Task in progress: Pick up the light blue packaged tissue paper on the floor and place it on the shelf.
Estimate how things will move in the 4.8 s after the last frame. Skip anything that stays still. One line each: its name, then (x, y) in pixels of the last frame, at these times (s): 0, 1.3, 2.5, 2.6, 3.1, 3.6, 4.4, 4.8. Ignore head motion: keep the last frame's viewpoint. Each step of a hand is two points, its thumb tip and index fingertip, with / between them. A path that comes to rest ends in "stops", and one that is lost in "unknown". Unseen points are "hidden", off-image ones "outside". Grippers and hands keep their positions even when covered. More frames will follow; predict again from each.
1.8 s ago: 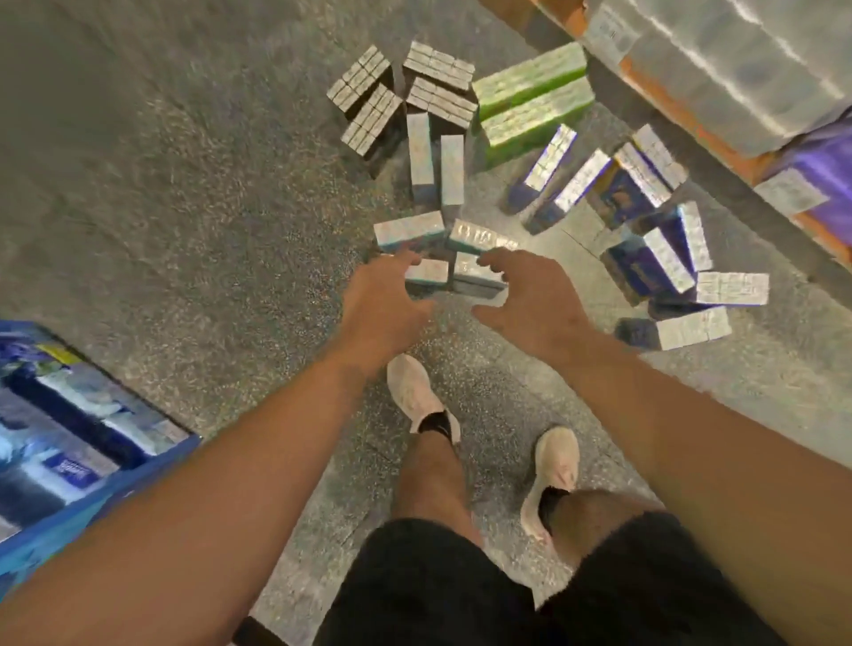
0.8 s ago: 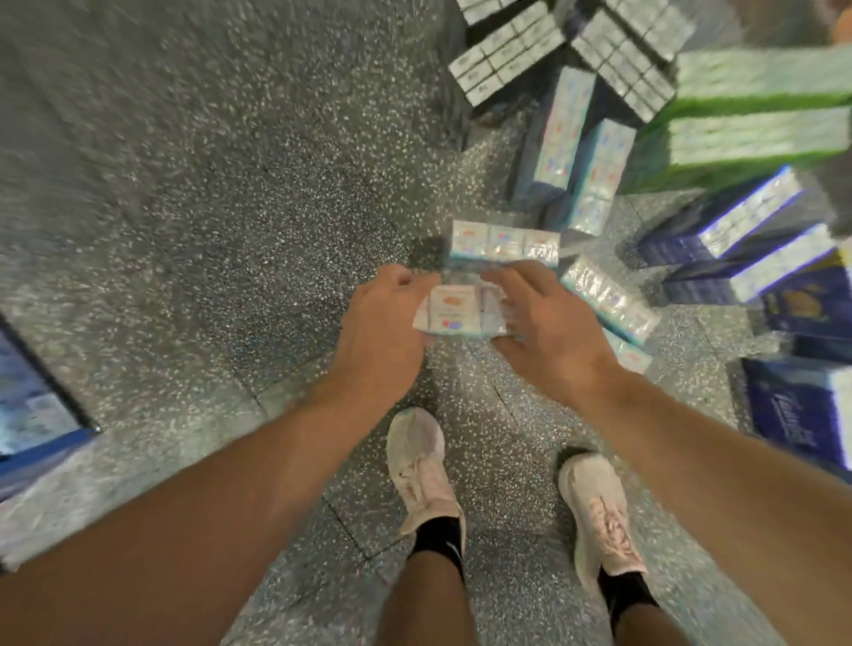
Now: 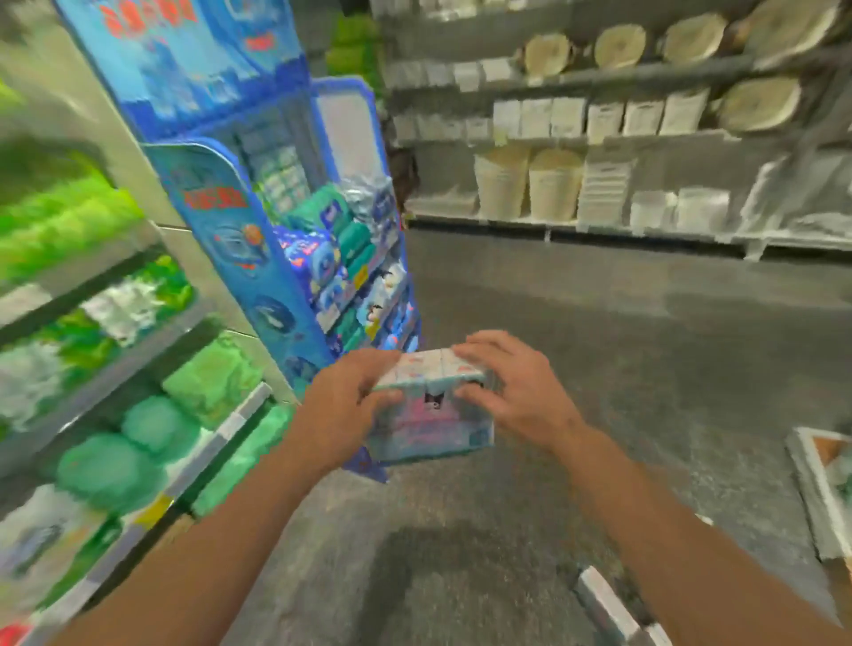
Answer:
light blue tissue pack: (430, 404) outside outside stops
left hand: (401, 393)/(404, 363) outside outside outside outside (47, 322)/(37, 287) outside outside
right hand: (459, 387)/(460, 356) outside outside outside outside (55, 320)/(84, 277) unknown

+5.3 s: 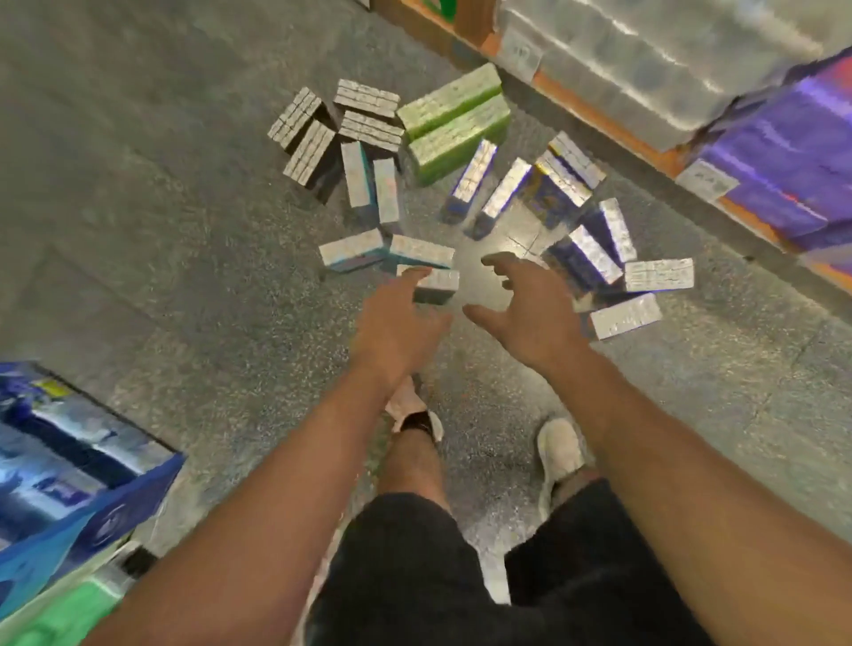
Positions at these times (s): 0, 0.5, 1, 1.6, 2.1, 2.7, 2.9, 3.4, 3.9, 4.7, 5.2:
light blue tissue pack: (434, 282) (430, 277) (402, 243) hidden hidden hidden hidden hidden hidden hidden hidden
left hand: (452, 308)/(430, 269) (425, 285)/(406, 262) (396, 257)/(376, 217) unknown
right hand: (461, 309)/(484, 261) (440, 294)/(453, 264) (400, 266)/(423, 232) unknown

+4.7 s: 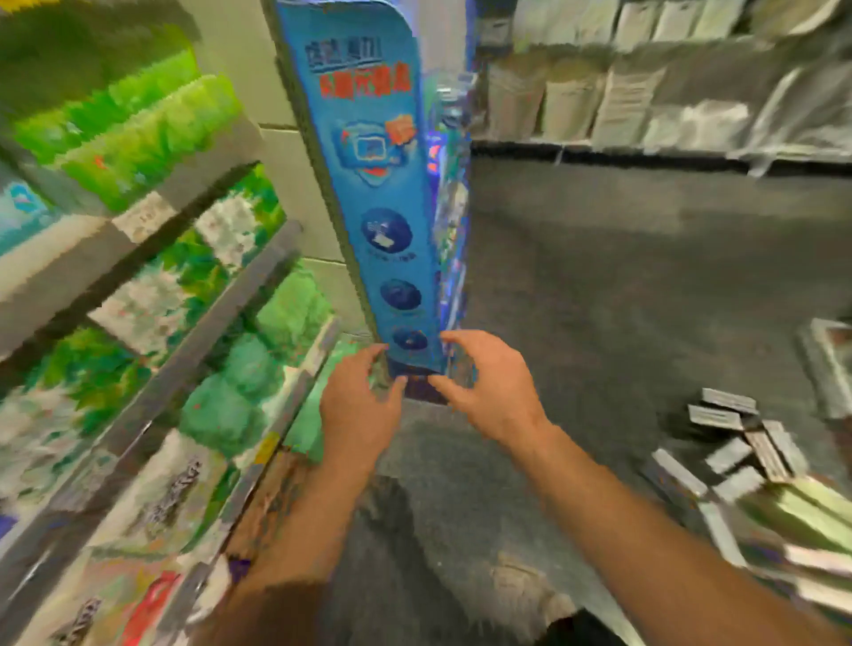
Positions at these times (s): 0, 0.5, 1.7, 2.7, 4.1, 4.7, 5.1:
light blue tissue pack: (719, 533) (719, 533) (760, 504) (375, 215) outside outside outside
left hand: (404, 384)/(385, 355) outside/(846, 467) (746, 497)/(757, 479) (330, 232)/(239, 132) outside (71, 272)/outside (519, 350)/(494, 310)
right hand: (432, 383)/(442, 345) outside (777, 524)/(785, 511) (449, 203)/(379, 143) outside (127, 232)/(118, 188) (557, 343)/(564, 303)

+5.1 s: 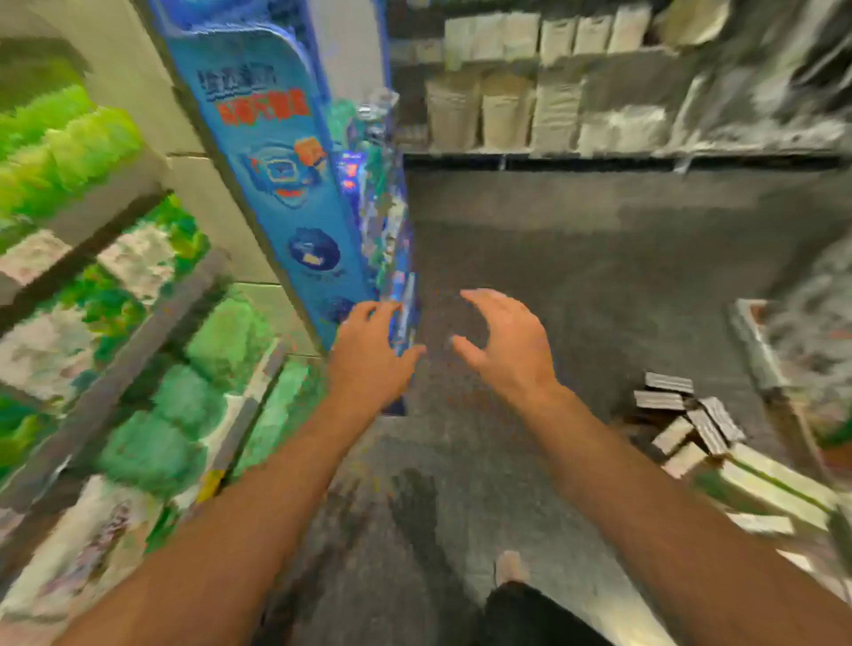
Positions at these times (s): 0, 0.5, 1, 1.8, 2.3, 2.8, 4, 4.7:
light blue tissue pack: (630, 450) (630, 450) (634, 451) (664, 308) (597, 119) outside outside outside
left hand: (421, 355)/(396, 317) (747, 415)/(729, 383) (630, 458)/(636, 436) (653, 305)/(646, 283) (572, 124)/(536, 62) unknown
right hand: (454, 344)/(463, 304) (771, 419)/(792, 401) (648, 463)/(663, 459) (677, 303)/(690, 292) (644, 88)/(629, 40) outside outside (285, 355)/(299, 315)

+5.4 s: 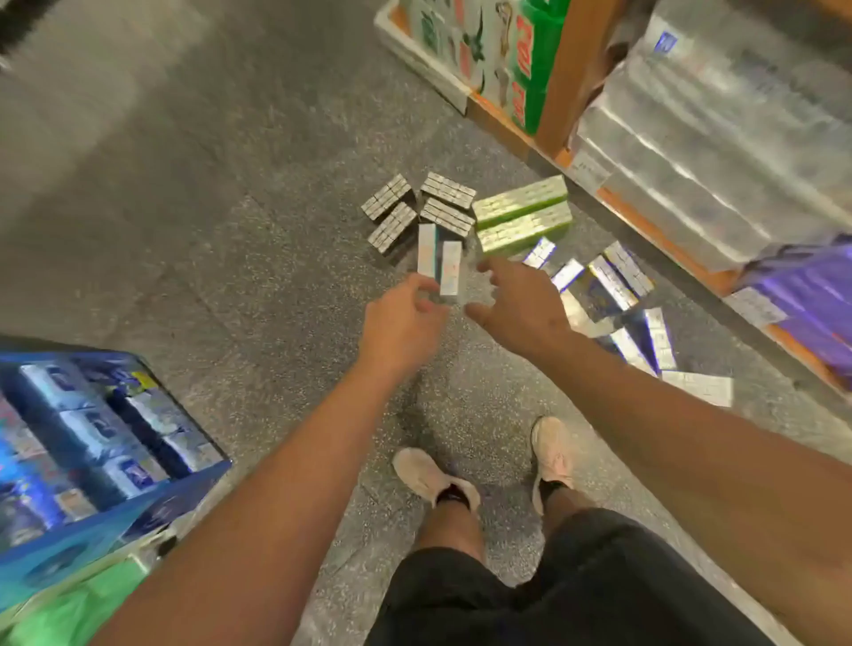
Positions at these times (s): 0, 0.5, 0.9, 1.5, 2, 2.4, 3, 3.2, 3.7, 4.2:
light blue tissue pack: (450, 269) (450, 269) (453, 265) (341, 276) hidden hidden hidden hidden hidden hidden
left hand: (447, 302)/(440, 287) (435, 271)/(434, 262) (431, 262)/(436, 236) (320, 285)/(281, 237) unknown
right hand: (460, 305)/(478, 268) (436, 277)/(462, 258) (446, 273)/(463, 262) (376, 274)/(321, 222) unknown

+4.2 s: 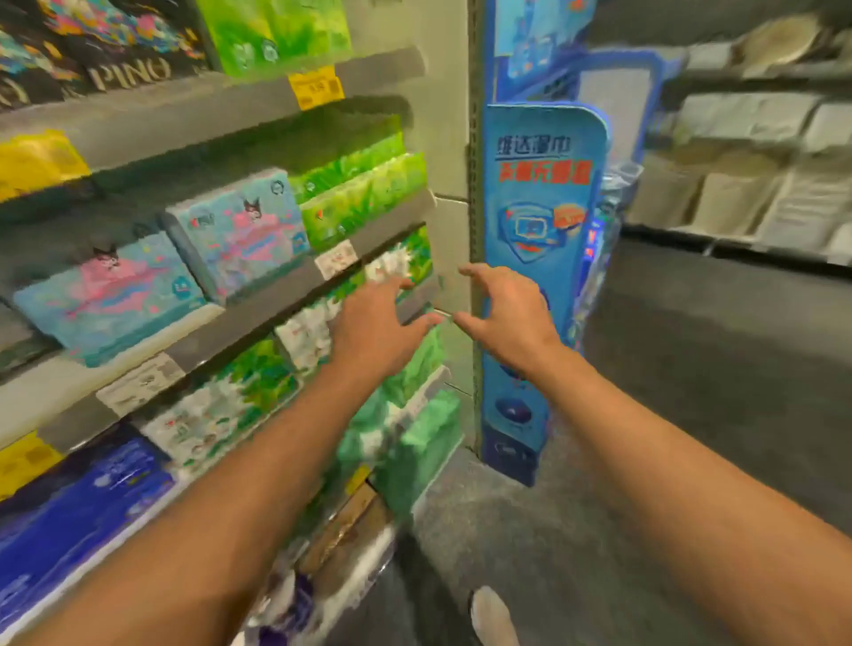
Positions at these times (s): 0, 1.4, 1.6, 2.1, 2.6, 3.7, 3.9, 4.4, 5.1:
light blue tissue pack: outside outside outside outside outside (21, 339) (32, 293) (98, 285) (89, 304)
left hand: (444, 315)/(414, 288) outside outside outside outside outside outside (4, 279)/outside (346, 374)/(330, 350)
right hand: (458, 319)/(464, 274) outside outside outside outside (138, 311)/(119, 264) (128, 269)/(100, 234) (130, 278)/(114, 231) (371, 373)/(381, 322)

